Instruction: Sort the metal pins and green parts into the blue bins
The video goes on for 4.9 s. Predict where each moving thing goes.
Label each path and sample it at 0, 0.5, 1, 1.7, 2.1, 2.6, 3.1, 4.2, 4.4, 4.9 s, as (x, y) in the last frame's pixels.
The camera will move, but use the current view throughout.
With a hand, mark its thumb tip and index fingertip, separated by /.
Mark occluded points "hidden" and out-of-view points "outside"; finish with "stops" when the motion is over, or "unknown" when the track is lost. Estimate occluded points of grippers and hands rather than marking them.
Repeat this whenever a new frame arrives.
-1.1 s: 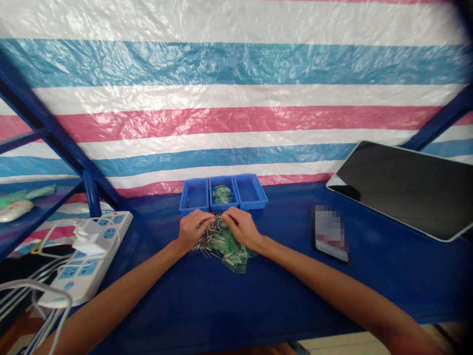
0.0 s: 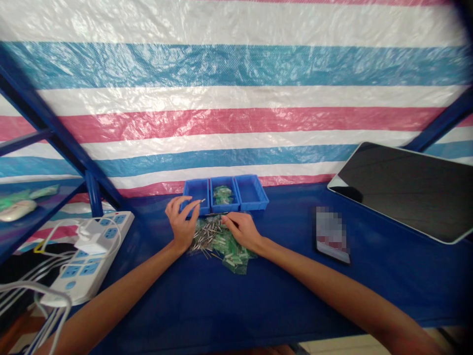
left hand: (198, 207)/(199, 203) (198, 211)/(205, 209) (200, 217)/(211, 219) (215, 219)/(217, 217) (216, 222)/(216, 220) (213, 219)/(215, 218) (215, 222)/(215, 220) (212, 220)/(210, 222) (212, 221)/(211, 223) (210, 219)/(214, 213)
right hand: (223, 219)/(225, 229) (223, 226)/(223, 227) (221, 233)/(225, 234) (228, 215)/(226, 217) (227, 217)/(227, 224) (225, 219)/(223, 217) (226, 219)/(223, 224) (224, 222)/(222, 223) (224, 221)/(222, 224) (225, 219)/(220, 217)

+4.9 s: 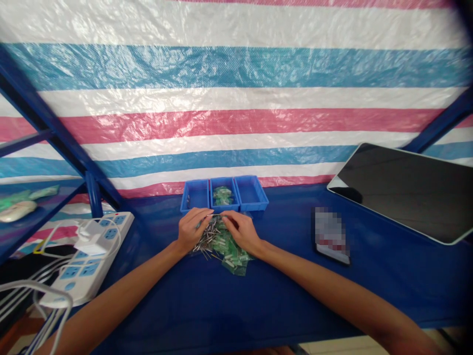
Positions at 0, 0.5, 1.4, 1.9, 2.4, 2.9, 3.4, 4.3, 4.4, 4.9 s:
metal pin: (217, 216) (217, 217) (215, 218) (215, 219) (216, 219) (219, 217) (217, 215) (196, 204) (198, 205) hidden
left hand: (209, 220)/(214, 214) (208, 220)/(215, 213) (207, 218)/(213, 213) (210, 222)/(214, 215) (210, 220)/(210, 222) (210, 223)/(215, 218) (207, 218)/(212, 210) (193, 202)/(192, 198) (192, 203)/(193, 200) (207, 216)/(210, 214)
right hand: (225, 220)/(220, 217) (226, 221)/(218, 219) (223, 223)/(220, 220) (222, 224)/(220, 225) (222, 224)/(221, 224) (223, 221)/(222, 227) (227, 215)/(226, 223) (226, 218)/(226, 225) (226, 218)/(226, 226) (217, 233)/(224, 233)

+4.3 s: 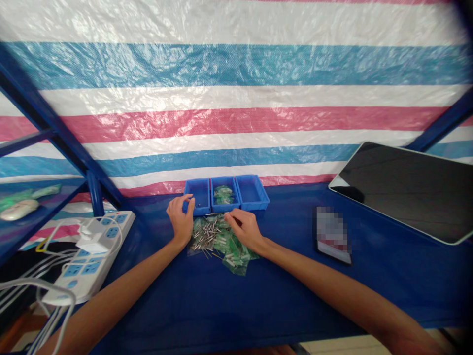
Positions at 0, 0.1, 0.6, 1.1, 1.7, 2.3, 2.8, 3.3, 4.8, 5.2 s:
left hand: (193, 201)/(192, 197) (193, 202)/(194, 199) (208, 215)/(211, 213) (211, 216)/(214, 214) (213, 219)/(215, 218) (211, 219)/(212, 222) (214, 221)/(216, 220) (214, 222)/(215, 222) (213, 221)/(213, 215) (213, 220)/(214, 218)
right hand: (227, 217)/(226, 224) (227, 217)/(226, 225) (217, 232)/(224, 232) (222, 222)/(224, 224) (226, 216)/(225, 218) (225, 218)/(223, 217) (226, 219)/(222, 218) (225, 220)/(222, 223) (221, 225)/(220, 226) (227, 218)/(224, 222)

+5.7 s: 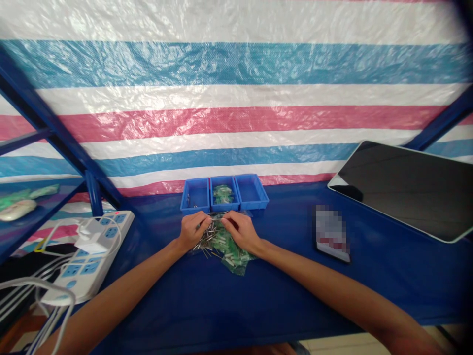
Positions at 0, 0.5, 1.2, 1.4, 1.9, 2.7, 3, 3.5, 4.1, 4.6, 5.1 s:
metal pin: (217, 218) (217, 216) (218, 216) (219, 217) (219, 216) (216, 213) (219, 212) (223, 210) (220, 211) (221, 212) (216, 216)
left hand: (210, 220)/(209, 224) (211, 220)/(211, 220) (212, 221)/(214, 218) (214, 222)/(216, 219) (215, 222)/(216, 216) (209, 217)/(215, 207) (209, 219)/(216, 207) (209, 219)/(219, 212) (209, 217)/(216, 206) (210, 218)/(215, 213) (211, 218)/(211, 212)
right hand: (224, 221)/(223, 225) (224, 221)/(221, 220) (225, 219)/(224, 226) (223, 220)/(222, 227) (224, 220)/(221, 225) (226, 218)/(219, 216) (232, 214)/(224, 213) (234, 214)/(227, 215) (233, 215)/(226, 214) (233, 214)/(226, 215) (222, 223)/(221, 218)

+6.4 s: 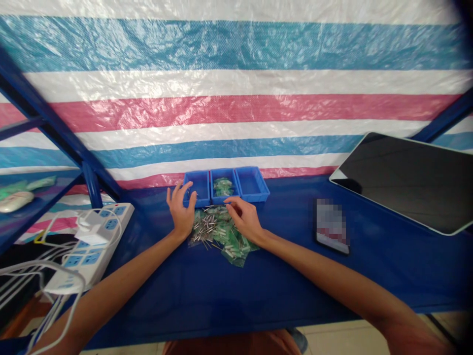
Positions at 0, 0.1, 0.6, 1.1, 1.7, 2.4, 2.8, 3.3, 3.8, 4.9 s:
left hand: (196, 195)/(194, 186) (198, 196)/(198, 188) (203, 205)/(208, 204) (207, 206)/(212, 206) (212, 208)/(214, 204) (214, 211)/(215, 209) stops
right hand: (230, 207)/(224, 205) (227, 209)/(222, 208) (218, 220)/(212, 211) (219, 217)/(213, 216) (226, 207)/(225, 209) (227, 208)/(225, 208) (227, 210)/(225, 211) (226, 211)/(225, 206) (228, 209)/(226, 210) (230, 208)/(227, 212)

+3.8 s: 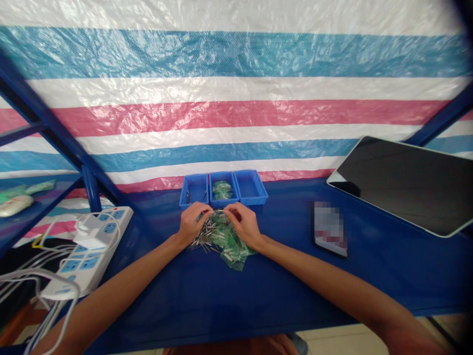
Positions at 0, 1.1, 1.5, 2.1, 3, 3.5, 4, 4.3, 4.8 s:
metal pin: (219, 211) (220, 211) (220, 211) (217, 213) (215, 211) (216, 213) (216, 213) (214, 208) (203, 199)
left hand: (212, 214)/(212, 214) (212, 216)/(214, 214) (212, 216)/(214, 215) (209, 216)/(211, 218) (205, 213)/(212, 205) (209, 215)/(211, 207) (214, 221)/(213, 209) (207, 211)/(207, 209) (198, 204)/(202, 201)

